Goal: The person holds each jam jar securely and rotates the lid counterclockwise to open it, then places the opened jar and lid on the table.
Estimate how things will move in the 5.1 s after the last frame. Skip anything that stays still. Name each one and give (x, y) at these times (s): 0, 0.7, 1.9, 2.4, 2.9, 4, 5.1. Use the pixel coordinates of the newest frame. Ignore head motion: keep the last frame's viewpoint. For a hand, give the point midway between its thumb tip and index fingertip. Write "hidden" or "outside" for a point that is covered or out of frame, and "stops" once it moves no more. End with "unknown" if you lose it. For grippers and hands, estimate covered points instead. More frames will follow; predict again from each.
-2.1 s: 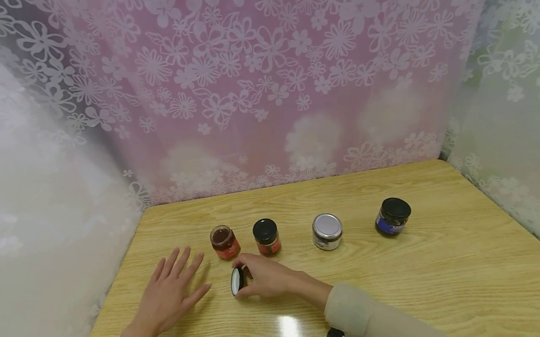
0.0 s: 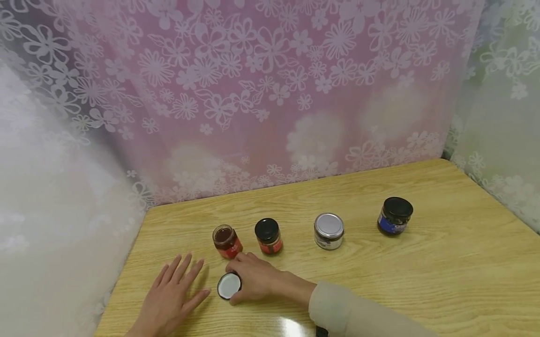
left hand: (213, 275) (211, 266) (236, 250) (250, 248) (261, 241) (272, 235) (280, 238)
right hand: (235, 287) (242, 278) (280, 246) (287, 245) (293, 241) stops

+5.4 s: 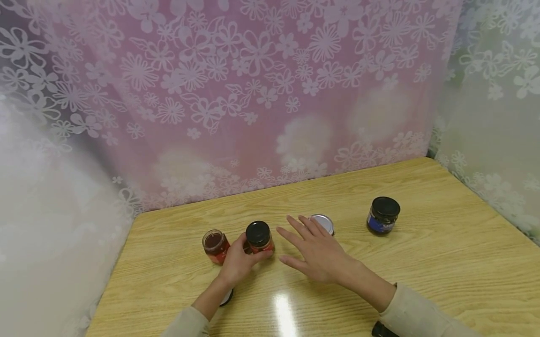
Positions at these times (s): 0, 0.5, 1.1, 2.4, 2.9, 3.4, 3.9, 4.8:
small jam jar with red label: (261, 242) (260, 242) (258, 248) (266, 262) (268, 266) (268, 268) (268, 270) (266, 273)
black jar lid with white inside: (258, 233) (257, 233) (258, 238) (275, 255) (279, 258) (279, 259) (280, 261) (278, 265)
left hand: (272, 241) (272, 242) (271, 247) (274, 264) (275, 267) (278, 269) (279, 271) (277, 276)
right hand: (285, 242) (288, 240) (292, 231) (281, 244) (279, 253) (279, 256) (277, 257) (280, 254)

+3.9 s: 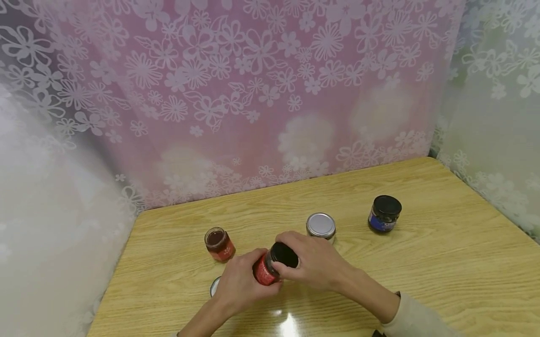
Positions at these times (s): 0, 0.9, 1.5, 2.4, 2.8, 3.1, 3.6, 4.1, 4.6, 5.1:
small jam jar with red label: (272, 266) (269, 269) (270, 272) (270, 275) (272, 277) (271, 276) (268, 262) (268, 254) (268, 250) (266, 242)
black jar lid with white inside: (284, 256) (282, 260) (283, 263) (285, 266) (287, 268) (287, 262) (290, 255) (294, 253) (298, 256) (299, 256)
left hand: (282, 267) (280, 272) (280, 273) (281, 278) (282, 278) (281, 279) (278, 265) (276, 258) (276, 252) (276, 244)
right hand: (280, 253) (283, 249) (282, 262) (284, 268) (286, 270) (286, 264) (290, 256) (294, 253) (297, 256) (299, 257)

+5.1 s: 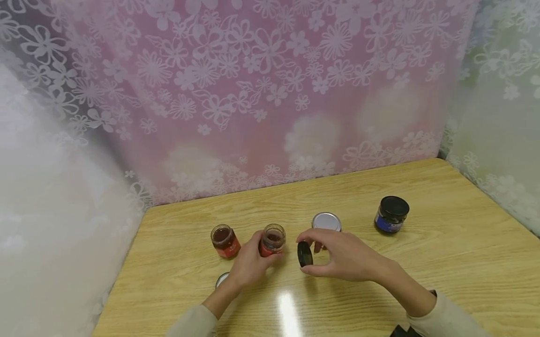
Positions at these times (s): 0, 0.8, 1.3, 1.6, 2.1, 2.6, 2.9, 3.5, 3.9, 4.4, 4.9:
black jar lid with white inside: (305, 255) (304, 258) (308, 255) (309, 254) (305, 259) (294, 266) (290, 269) (285, 272) (285, 274) (283, 276) (281, 278)
left hand: (282, 242) (283, 238) (283, 234) (277, 237) (269, 258) (267, 271) (268, 276) (268, 280) stops
right hand: (305, 256) (304, 258) (309, 256) (310, 255) (307, 259) (297, 264) (293, 268) (289, 272) (292, 274) stops

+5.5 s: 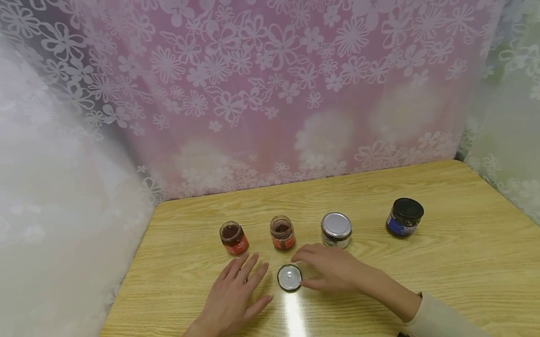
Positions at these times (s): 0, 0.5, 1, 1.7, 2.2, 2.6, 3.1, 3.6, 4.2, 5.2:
left hand: (276, 280) (283, 270) (300, 259) (321, 250) (334, 245) (335, 240) (331, 235) (336, 234) (341, 229) (346, 231)
right hand: (302, 271) (322, 252) (345, 234) unknown

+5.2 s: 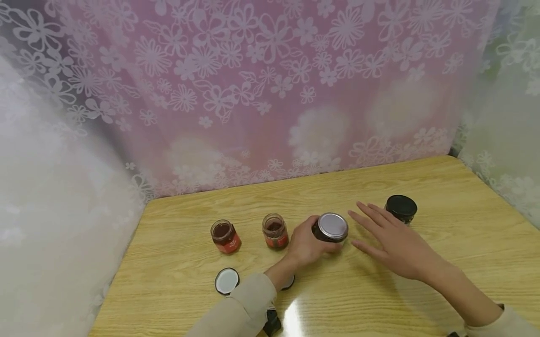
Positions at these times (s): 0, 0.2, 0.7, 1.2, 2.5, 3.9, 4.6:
blueberry jam jar with white and blue label: (330, 230) (333, 231) (328, 240) (326, 250) (324, 271) (325, 279) (321, 277)
silver jar lid: (332, 226) (337, 226) (335, 235) (337, 246) (338, 265) (339, 273) (335, 270)
left hand: (340, 230) (343, 230) (340, 239) (338, 252) (338, 274) (338, 281) (334, 279)
right hand: (357, 227) (360, 222) (358, 224) (343, 238) (334, 264) (336, 269) (337, 263)

